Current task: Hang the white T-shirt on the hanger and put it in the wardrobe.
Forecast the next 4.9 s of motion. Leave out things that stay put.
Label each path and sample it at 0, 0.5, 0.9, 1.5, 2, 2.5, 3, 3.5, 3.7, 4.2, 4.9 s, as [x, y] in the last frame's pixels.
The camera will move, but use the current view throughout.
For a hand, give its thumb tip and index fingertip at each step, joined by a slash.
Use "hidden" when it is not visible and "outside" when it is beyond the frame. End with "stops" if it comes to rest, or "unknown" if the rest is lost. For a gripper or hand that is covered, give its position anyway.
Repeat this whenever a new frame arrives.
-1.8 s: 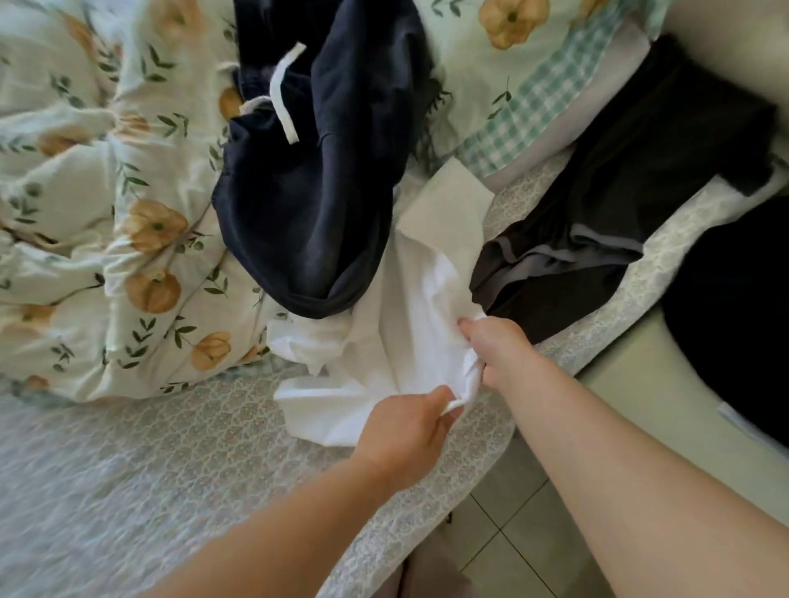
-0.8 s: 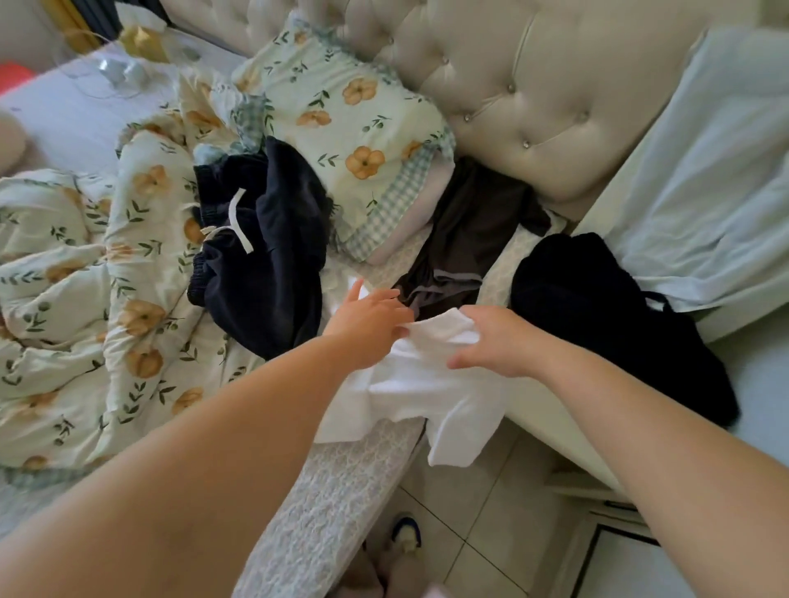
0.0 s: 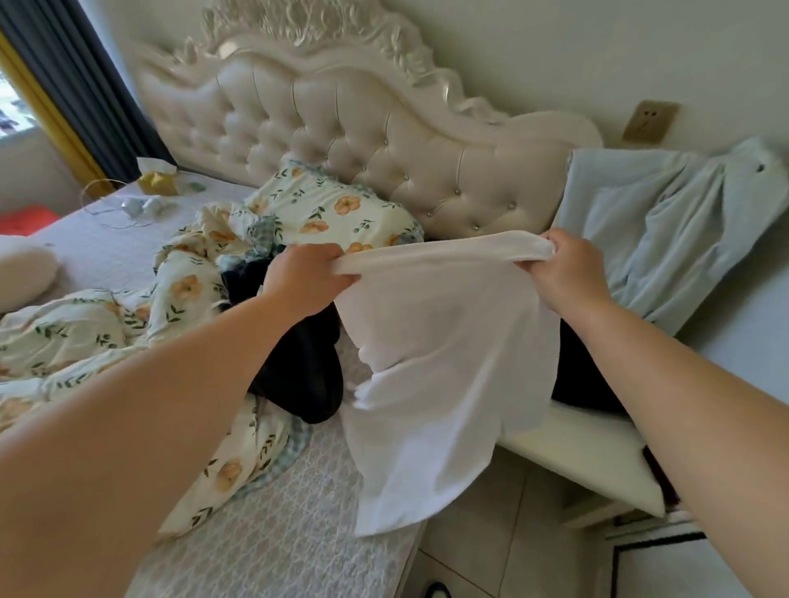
white printed T-shirt: [438, 364] [400, 383] [350, 407] [349, 411] [374, 404] [396, 384] [407, 387] [454, 437] [492, 512] outside hidden
left hand: [357, 270]/[340, 271] [358, 220]/[347, 214] [400, 245]/[390, 267] [347, 237]/[362, 246] [350, 233]/[365, 255] [373, 243]/[361, 215] [366, 212]/[370, 211] [358, 245]/[361, 262] [440, 354]/[421, 366] [489, 554]/[480, 560] unknown
right hand: [508, 252]/[525, 254] [481, 240]/[463, 238] [383, 227]/[382, 208] [366, 301]/[367, 307] [412, 231]/[416, 239] [487, 218]/[482, 226] [501, 247]/[518, 248] [665, 294]/[644, 344] [672, 371]/[648, 403] outside unknown

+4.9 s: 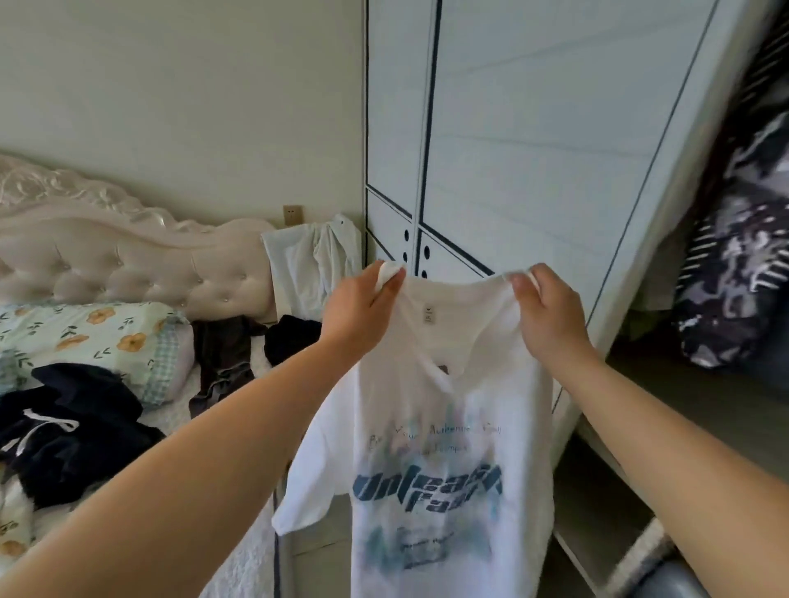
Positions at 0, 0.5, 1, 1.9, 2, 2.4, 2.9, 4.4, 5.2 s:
white printed T-shirt: [444, 450] outside outside outside hidden hidden hidden outside outside
left hand: [400, 270]/[394, 293] outside unknown
right hand: [513, 275]/[523, 302] outside unknown

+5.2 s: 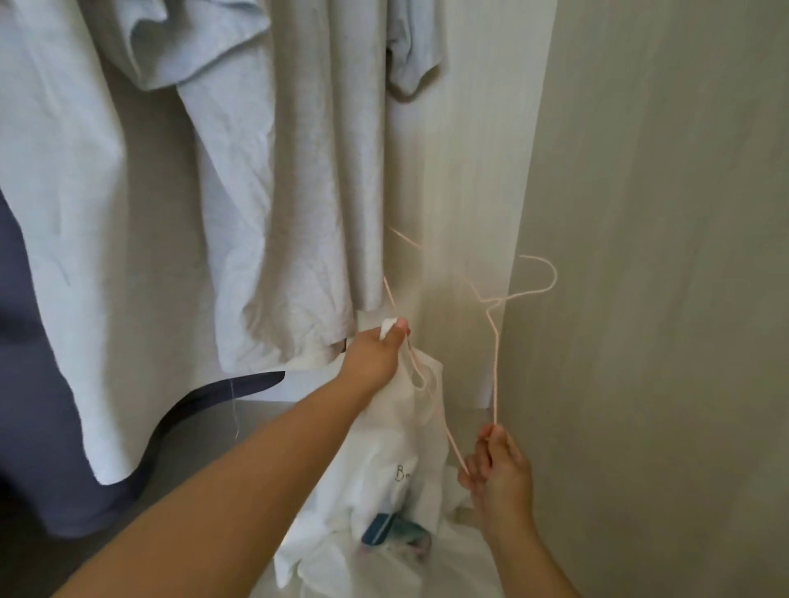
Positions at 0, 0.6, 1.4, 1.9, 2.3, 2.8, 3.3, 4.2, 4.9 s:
white printed T-shirt: [376, 487] [398, 519] [384, 502] [348, 538] [339, 565] [349, 554] [315, 518] [296, 537] [262, 569]
pink wire hanger: [454, 333] [452, 323] [429, 339] [380, 381] [372, 392] [389, 377] [399, 350] [381, 368] [314, 337]
left hand: [399, 316]/[410, 333] [410, 327]/[419, 347] [316, 294]/[316, 336] [242, 345]/[245, 368] [271, 369]/[265, 377] [303, 349]/[285, 357] [314, 266]/[290, 288] [341, 324]/[318, 335] [270, 302]/[266, 330]
right hand: [494, 425]/[476, 438] [481, 410]/[457, 416] [476, 328]/[473, 336] [443, 359]/[442, 370] [408, 358]/[408, 375] [422, 341]/[419, 359] [436, 317]/[430, 339] [366, 304]/[371, 336] [358, 398]/[350, 424]

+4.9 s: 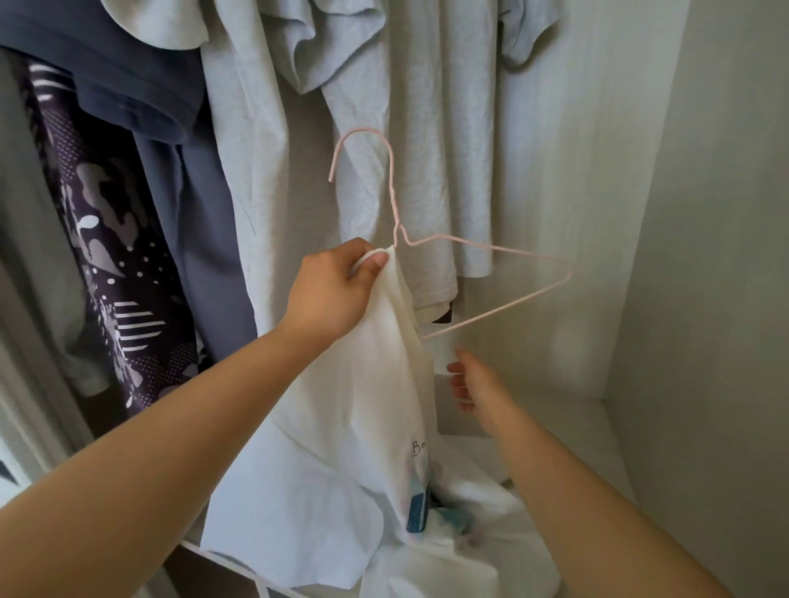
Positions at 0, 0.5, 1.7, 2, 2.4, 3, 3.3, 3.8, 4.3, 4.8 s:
white printed T-shirt: [364, 450] [360, 446] [386, 452] [391, 452] [398, 452] [393, 451] [408, 391] [427, 318] [469, 132] [536, 55]
pink wire hanger: [407, 271] [408, 276] [362, 308] [364, 305] [362, 281] [373, 280] [439, 177] [459, 25] outside outside
left hand: [377, 249]/[374, 272] [379, 254]/[375, 276] [332, 301]/[321, 313] [334, 302]/[329, 310] [332, 289]/[338, 297] [350, 283]/[360, 295] [305, 205]/[303, 236] [306, 54]/[285, 98] outside outside
right hand: [452, 352]/[444, 374] [411, 374]/[408, 378] [507, 321]/[505, 332] [489, 299]/[489, 314] [479, 284]/[492, 271] [427, 275]/[450, 293] [496, 185]/[500, 207] [532, 48]/[519, 47] outside outside

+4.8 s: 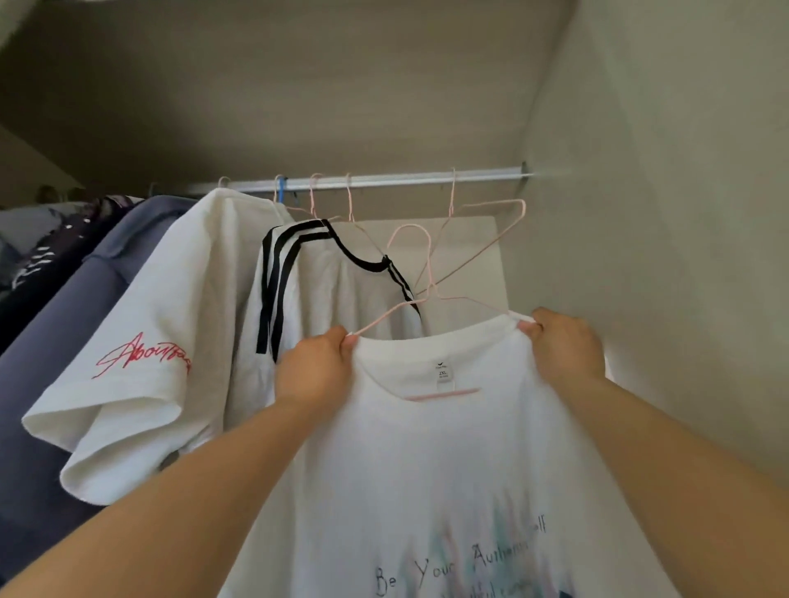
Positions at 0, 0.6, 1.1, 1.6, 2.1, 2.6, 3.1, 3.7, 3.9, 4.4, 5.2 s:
white printed T-shirt: [450, 487] [489, 477] [505, 498] [526, 474] [475, 481] [458, 459] [428, 416] [408, 376] [409, 384] [409, 416] [401, 450]
pink wire hanger: [434, 303] [460, 311] [454, 326] [448, 272] [424, 278] [405, 264] [406, 239] [409, 204] [406, 212] [392, 217] hidden
left hand: [347, 328]/[337, 351] [429, 373]/[401, 342] [473, 367]/[472, 371] [450, 297]/[497, 312] [463, 294]/[454, 295] [436, 268]/[445, 271] [421, 308]/[418, 295] [377, 309]/[382, 310] [381, 312]/[386, 314] [402, 344]/[370, 279] outside/[290, 548]
right hand: [526, 316]/[537, 329] [550, 303]/[551, 307] [502, 313]/[508, 315] [495, 283]/[494, 287] [454, 332]/[467, 353] [449, 281]/[449, 294] [425, 254]/[425, 259] [409, 229]/[410, 229] [412, 234]/[410, 237] [377, 262]/[391, 248] [387, 537]/[416, 498]

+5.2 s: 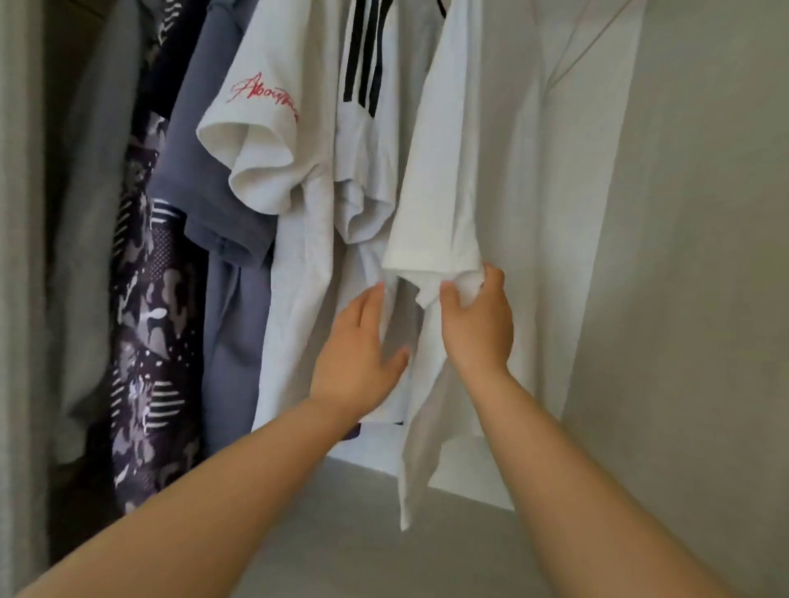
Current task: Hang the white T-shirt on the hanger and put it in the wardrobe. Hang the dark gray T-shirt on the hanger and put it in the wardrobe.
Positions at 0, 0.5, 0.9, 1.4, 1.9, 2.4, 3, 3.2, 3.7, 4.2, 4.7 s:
white printed T-shirt: [469, 222] [415, 432] hidden hidden hidden hidden hidden hidden hidden hidden hidden
left hand: [409, 342]/[380, 275] outside/[79, 559] unknown
right hand: [449, 279]/[474, 261] [204, 593]/[221, 541] outside unknown

